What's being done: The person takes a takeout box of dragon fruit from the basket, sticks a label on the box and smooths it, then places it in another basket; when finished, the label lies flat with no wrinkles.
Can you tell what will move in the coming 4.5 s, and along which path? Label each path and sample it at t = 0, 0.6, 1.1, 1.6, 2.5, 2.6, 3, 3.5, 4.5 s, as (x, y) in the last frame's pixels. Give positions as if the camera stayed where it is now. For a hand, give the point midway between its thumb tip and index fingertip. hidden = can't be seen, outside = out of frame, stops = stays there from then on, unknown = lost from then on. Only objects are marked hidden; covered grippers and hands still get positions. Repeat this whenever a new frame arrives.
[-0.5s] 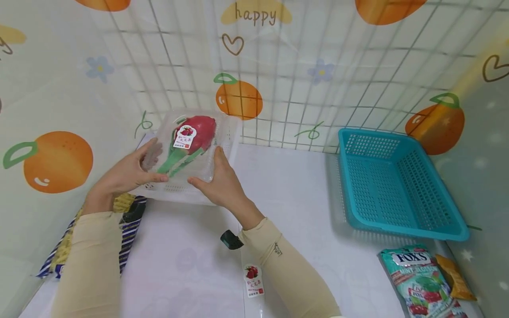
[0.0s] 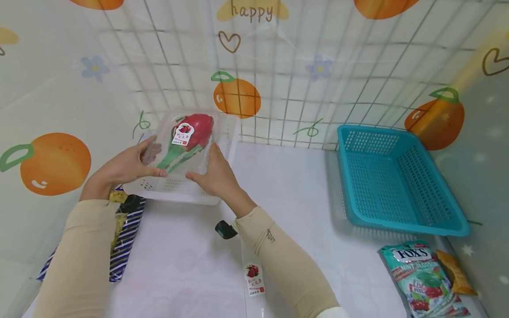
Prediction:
clear labeled takeout box with dragon fruit: (182, 143) (185, 145) (187, 148) (189, 148) (189, 150) stops
left hand: (161, 153) (164, 156) (166, 160) (168, 160) (168, 162) stops
right hand: (200, 157) (200, 157) (202, 162) (203, 162) (203, 164) stops

